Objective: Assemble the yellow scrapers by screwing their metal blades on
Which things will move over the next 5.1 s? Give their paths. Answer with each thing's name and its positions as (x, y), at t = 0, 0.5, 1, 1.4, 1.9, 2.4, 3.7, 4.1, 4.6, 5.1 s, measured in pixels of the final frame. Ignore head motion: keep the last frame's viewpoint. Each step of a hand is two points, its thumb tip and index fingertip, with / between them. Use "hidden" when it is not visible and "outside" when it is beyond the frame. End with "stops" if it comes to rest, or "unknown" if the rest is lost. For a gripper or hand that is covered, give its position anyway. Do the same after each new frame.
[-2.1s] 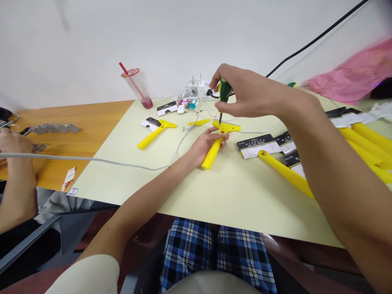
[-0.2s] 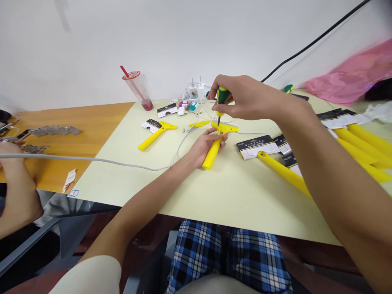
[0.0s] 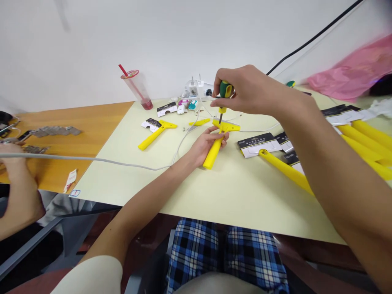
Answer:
right hand: (212, 109)/(217, 98) (213, 110)/(220, 96) (219, 108)/(219, 96) (220, 108)/(221, 91) (217, 108)/(223, 94) (220, 106)/(222, 94) (211, 112)/(213, 96) stops

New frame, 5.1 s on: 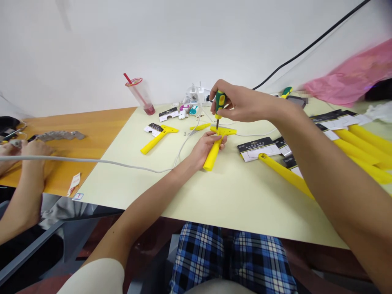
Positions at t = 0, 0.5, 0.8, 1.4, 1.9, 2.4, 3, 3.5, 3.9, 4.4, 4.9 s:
green and yellow screwdriver: (219, 107) (219, 108) (220, 105) (228, 80) (211, 119) (211, 121) (220, 104) (227, 101) (226, 102) stops
yellow scraper: (216, 147) (216, 149) (217, 148) (198, 133) (182, 128) (185, 130) (190, 133) (197, 138) stops
left hand: (223, 138)/(214, 132) (223, 138)/(214, 132) (227, 138)/(216, 132) (202, 124)/(193, 118) (183, 119)/(176, 114) (188, 121)/(180, 113) (194, 123)/(186, 116) (205, 130)/(200, 124) stops

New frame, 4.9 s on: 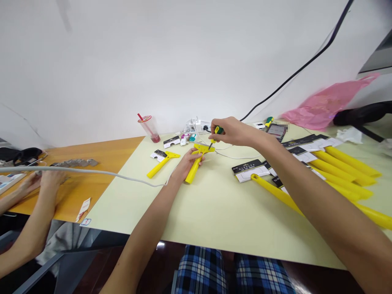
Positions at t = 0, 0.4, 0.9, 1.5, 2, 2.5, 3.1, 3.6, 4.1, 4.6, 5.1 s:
green and yellow screwdriver: (216, 136) (216, 136) (214, 140) (214, 138) (213, 139) (214, 140) (214, 139) (214, 135) (213, 141) (213, 142) (211, 147)
yellow scraper: (197, 163) (196, 163) (195, 169) (195, 169) (196, 169) (196, 168) (197, 170) (200, 172) (206, 171) stops
left hand: (203, 155)/(199, 150) (204, 153)/(199, 150) (209, 155)/(203, 153) (208, 156)/(202, 154) (208, 155)/(204, 154) (208, 154)/(203, 150) (209, 155)/(201, 151) (213, 156)/(205, 153) (218, 162)/(213, 156) stops
right hand: (208, 138)/(213, 135) (208, 139)/(213, 136) (206, 142)/(211, 139) (206, 139)/(211, 136) (206, 141)/(210, 138) (206, 142)/(211, 139) (206, 141)/(212, 138) (205, 136)/(211, 133) (206, 142)/(210, 140) (205, 143)/(212, 141) (209, 151)/(207, 146)

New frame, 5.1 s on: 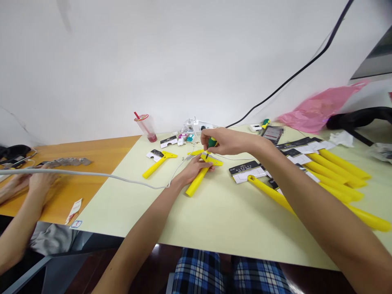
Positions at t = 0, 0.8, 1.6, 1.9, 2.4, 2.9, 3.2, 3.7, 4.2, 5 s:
green and yellow screwdriver: (209, 148) (209, 144) (204, 136) (204, 136) (204, 141) (203, 141) (202, 141) (210, 139) (216, 139) (218, 141)
right hand: (208, 151)/(206, 147) (206, 145)/(204, 142) (201, 138)/(207, 134) (198, 141)/(209, 146) (199, 145)/(209, 151) (198, 145)/(207, 150) (197, 145)/(207, 151) (205, 141)/(213, 141) (212, 141)/(216, 140) (212, 143)/(217, 141)

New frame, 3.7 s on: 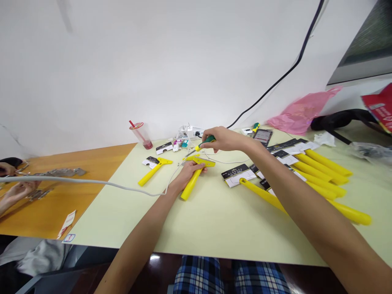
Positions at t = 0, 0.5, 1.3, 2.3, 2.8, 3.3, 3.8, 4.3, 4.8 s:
green and yellow screwdriver: (203, 145) (208, 145) (210, 146) stops
right hand: (197, 147)/(205, 147) (204, 147)/(208, 146) (204, 149)/(209, 147) (206, 151)/(213, 148) (208, 153)/(213, 149) (206, 152)/(215, 149) (205, 151)/(213, 150) (205, 152)/(213, 150) (204, 147)/(215, 150)

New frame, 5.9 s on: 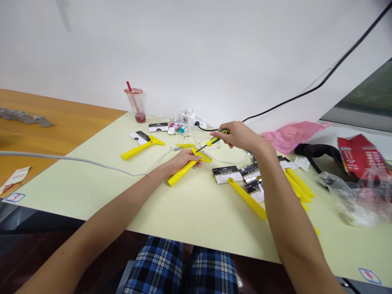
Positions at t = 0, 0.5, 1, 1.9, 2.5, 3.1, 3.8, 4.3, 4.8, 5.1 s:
green and yellow screwdriver: (214, 140) (215, 140) (216, 140) (196, 133) (199, 132) (170, 150) (163, 140) (169, 144) (170, 146) (168, 148)
yellow scraper: (187, 167) (188, 167) (188, 167) (188, 165) (188, 164) (161, 187) (149, 174) stops
left hand: (205, 158)/(202, 159) (205, 157)/(202, 159) (204, 157)/(202, 158) (204, 155)/(201, 157) (202, 151)/(198, 153) (176, 166)/(172, 168) (166, 161)/(167, 164) (164, 163)/(165, 161) (166, 165)/(170, 161) (165, 164)/(167, 158)
right hand: (209, 134)/(221, 141) (209, 135)/(222, 141) (209, 136)/(221, 141) (190, 132)/(190, 127) (194, 132)/(193, 119) (171, 151)/(163, 136) (159, 142)/(161, 135) (164, 147)/(173, 135) stops

